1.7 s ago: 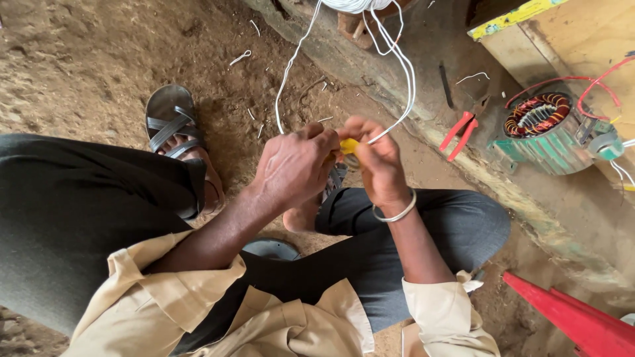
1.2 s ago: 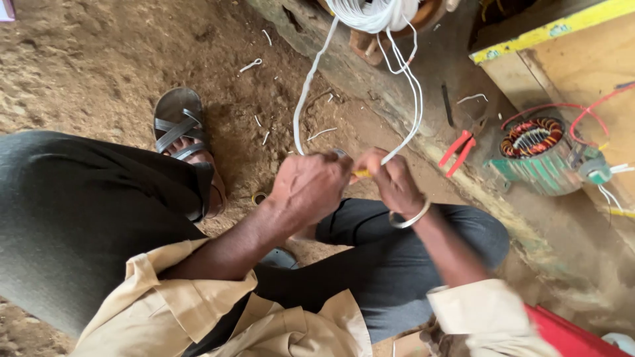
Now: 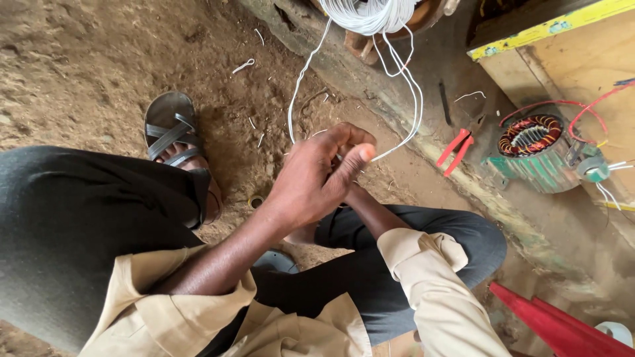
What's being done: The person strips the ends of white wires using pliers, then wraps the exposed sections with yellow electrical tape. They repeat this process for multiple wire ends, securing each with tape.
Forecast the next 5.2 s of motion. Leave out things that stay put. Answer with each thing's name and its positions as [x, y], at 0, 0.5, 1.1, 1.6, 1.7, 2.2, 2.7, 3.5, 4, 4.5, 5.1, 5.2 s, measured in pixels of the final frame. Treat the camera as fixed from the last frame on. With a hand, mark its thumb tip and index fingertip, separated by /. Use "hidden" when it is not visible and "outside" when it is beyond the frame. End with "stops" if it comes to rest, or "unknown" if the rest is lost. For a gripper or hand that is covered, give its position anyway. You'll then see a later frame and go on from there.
spliced white wires: [369, 162] [384, 162] [352, 171] stops
black tape strip: hidden hidden hidden [345, 196] [345, 196] [358, 201] [375, 197] [380, 201] [380, 197] [383, 197] [379, 203] [379, 202]
orange tape backing strip: hidden hidden hidden [342, 199] [342, 199] [356, 203] [368, 206] [381, 208] [381, 206] [381, 204] hidden hidden
left hand: [371, 152]/[366, 149] [383, 171]/[373, 169] [345, 175]/[344, 177] [368, 195]/[367, 176] [369, 198]/[366, 177] [379, 232]/[380, 186] [368, 195]/[372, 182] [380, 196]/[378, 196] [385, 210]/[373, 198] [373, 198]/[373, 195] [376, 201]/[373, 201] [376, 200]/[373, 201]
right hand: [336, 159]/[317, 160] [354, 156]/[329, 159] [343, 216]/[347, 214] [343, 206]/[354, 200] [345, 204]/[357, 200] [349, 209]/[356, 191] [372, 201]/[380, 195] [391, 203]/[386, 199] [385, 198]/[382, 191] [394, 197]/[388, 195] [387, 202]/[385, 196] [387, 202]/[384, 196]

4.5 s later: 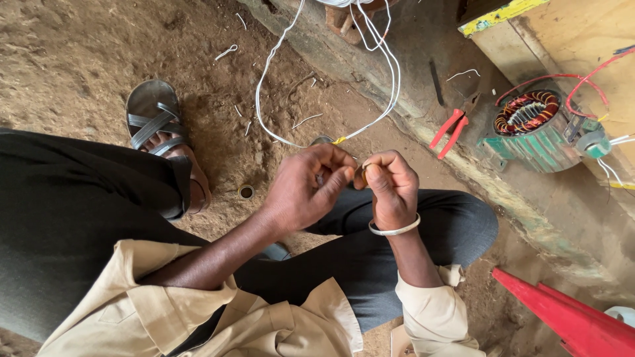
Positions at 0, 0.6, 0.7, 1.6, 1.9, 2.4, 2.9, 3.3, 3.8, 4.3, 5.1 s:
black tape strip: [361, 172] [357, 178] [357, 177] [358, 171] [361, 175] [367, 174] [363, 176] [367, 173] [362, 175] [369, 198] [352, 170]
orange tape backing strip: [359, 178] hidden hidden hidden hidden hidden hidden hidden hidden [369, 199] [352, 176]
left hand: [349, 172]/[350, 169] [352, 175]/[350, 175] [352, 173]/[350, 175] [353, 171]/[351, 178] [355, 173]/[354, 178] [359, 172]/[361, 177] [357, 177]/[355, 182] [357, 170]/[361, 176] [356, 175]/[353, 176] [362, 195]/[357, 201] [345, 176]/[342, 174]
right hand: [372, 170]/[367, 170] [366, 177]/[365, 171] [366, 176]/[364, 171] [368, 178]/[366, 171] [372, 176]/[370, 170] [380, 173]/[371, 169] [375, 177]/[369, 171] [381, 173]/[373, 168] [373, 175]/[369, 170] [387, 193]/[377, 190] [360, 171]/[372, 150]

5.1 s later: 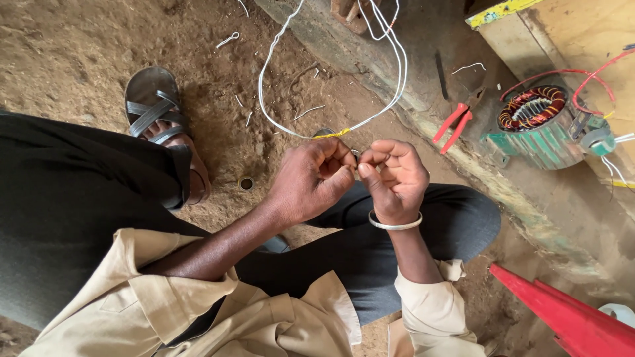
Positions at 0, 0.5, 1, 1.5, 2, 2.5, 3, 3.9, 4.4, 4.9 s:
spliced white wires: [331, 135] [331, 135] [331, 135] [330, 134] [355, 140] [354, 129] [369, 132] [368, 135] [359, 122] [371, 121]
black tape strip: [356, 165] [370, 171] [376, 164] [381, 158] [410, 104] [417, 100] [431, 93] [427, 94] [379, 130] [340, 122]
orange tape backing strip: [356, 171] [371, 149] [378, 162] [385, 173] [410, 151] [412, 143] [418, 142] [417, 139] [378, 148] [338, 157]
left hand: [349, 171]/[346, 168] [350, 207]/[350, 208] [342, 206]/[336, 204] [300, 155]/[312, 129] [298, 134]/[309, 137] [287, 126]/[316, 130] [326, 125]/[334, 114] [310, 147]/[321, 129] [310, 111]/[320, 100] [319, 93]/[341, 81]
right hand: [364, 166]/[377, 145] [373, 140]/[380, 144] [387, 168]/[357, 146] [381, 146]/[377, 143] [410, 111]/[402, 110] [417, 105]/[411, 103] [429, 95]/[424, 96] [423, 100]/[421, 100] [383, 135]/[381, 126] [338, 129]/[334, 118]

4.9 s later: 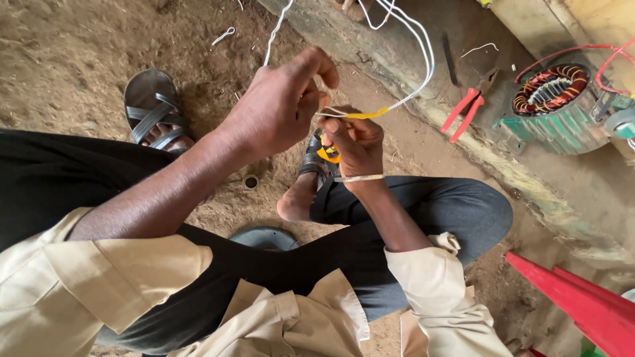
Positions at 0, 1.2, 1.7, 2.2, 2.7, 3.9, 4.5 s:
spliced white wires: [361, 116] [368, 119] [352, 106] [339, 119] [344, 120] stops
black tape strip: [332, 119] [340, 118] [341, 112] [326, 96] [332, 130] [344, 114] [327, 133]
orange tape backing strip: [332, 155] [337, 156] [345, 170] [321, 76] [356, 175] [359, 142] [323, 165]
left hand: [306, 91]/[327, 78] [332, 110]/[337, 107] [303, 86]/[312, 90] [305, 120]/[317, 116] [311, 118]/[320, 110] [311, 143]/[334, 118] [310, 117]/[318, 113]
right hand: [330, 126]/[326, 115] [347, 130]/[337, 121] [367, 132]/[356, 140] [391, 91]/[359, 95] [355, 137]/[346, 143] [373, 117]/[349, 114] [330, 142]/[325, 134]

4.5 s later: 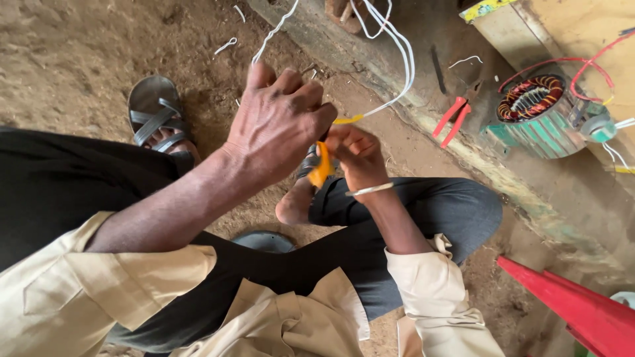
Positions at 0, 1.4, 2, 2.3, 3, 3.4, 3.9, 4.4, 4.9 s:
spliced white wires: [345, 121] [341, 119] [343, 124] [343, 120] [335, 117] [322, 124] [332, 124] [326, 119] [344, 119]
black tape strip: [325, 135] [328, 120] [344, 123] [331, 128] [330, 118] [324, 121] [318, 127] [330, 129] [337, 136]
orange tape backing strip: [321, 167] [335, 142] [370, 117] [343, 133] [356, 113] [353, 109] [368, 75] [287, 45] [287, 45]
left hand: [309, 119]/[317, 115] [320, 125]/[321, 107] [315, 127]/[329, 113] [317, 125]/[326, 114] [310, 117]/[314, 108] [298, 144]/[320, 131] [314, 136]/[324, 116] [304, 121]/[312, 115] [316, 131]/[333, 116]
right hand: [328, 143]/[323, 136] [334, 141]/[328, 115] [367, 117]/[347, 118] [374, 113]/[347, 119] [353, 121]/[343, 125] [374, 108]/[376, 112] [379, 118]/[409, 81] [342, 152]/[335, 161] [365, 124]/[347, 118]

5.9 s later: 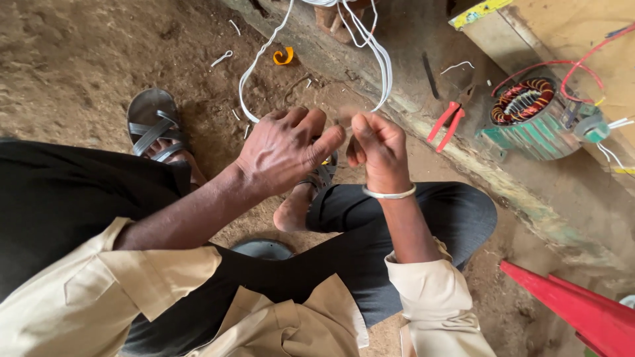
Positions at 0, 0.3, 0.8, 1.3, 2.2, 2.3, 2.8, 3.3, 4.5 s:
spliced white wires: [346, 129] [334, 127] [333, 118] [337, 124] [341, 121] [336, 123] [336, 123] [339, 120] [343, 123]
black tape strip: [347, 130] [326, 130] [351, 126] [335, 129] [336, 132] [332, 130] [348, 126] [337, 115] [339, 123]
left hand: [319, 146]/[331, 133] [316, 135]/[325, 123] [318, 116]/[318, 116] [316, 131]/[333, 118] [309, 136]/[325, 126] [319, 133]/[326, 123] [314, 129]/[324, 124] [309, 125]/[324, 119] [316, 135]/[338, 120]
right hand: [359, 121]/[348, 128] [349, 137]/[347, 126] [364, 138]/[360, 145] [368, 120]/[362, 127] [371, 119]/[353, 119] [363, 119]/[353, 128] [370, 127]/[362, 138] [353, 128]/[347, 119] [365, 122]/[357, 119]

